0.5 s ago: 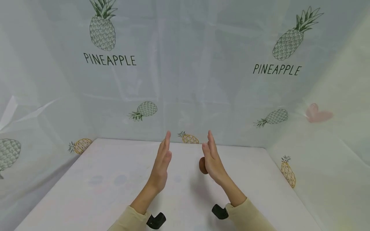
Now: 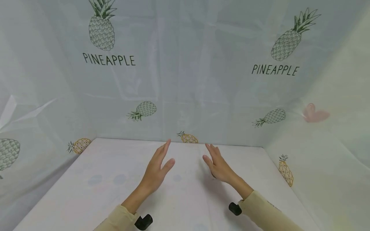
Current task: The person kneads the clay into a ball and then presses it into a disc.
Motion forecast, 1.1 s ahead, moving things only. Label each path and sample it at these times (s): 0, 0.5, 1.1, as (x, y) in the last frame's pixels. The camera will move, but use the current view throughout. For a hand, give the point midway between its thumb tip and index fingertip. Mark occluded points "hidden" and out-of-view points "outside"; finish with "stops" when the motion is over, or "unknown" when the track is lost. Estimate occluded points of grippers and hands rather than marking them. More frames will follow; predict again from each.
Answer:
left hand: (172, 151) (176, 165) (174, 168)
right hand: (206, 151) (207, 164) (203, 172)

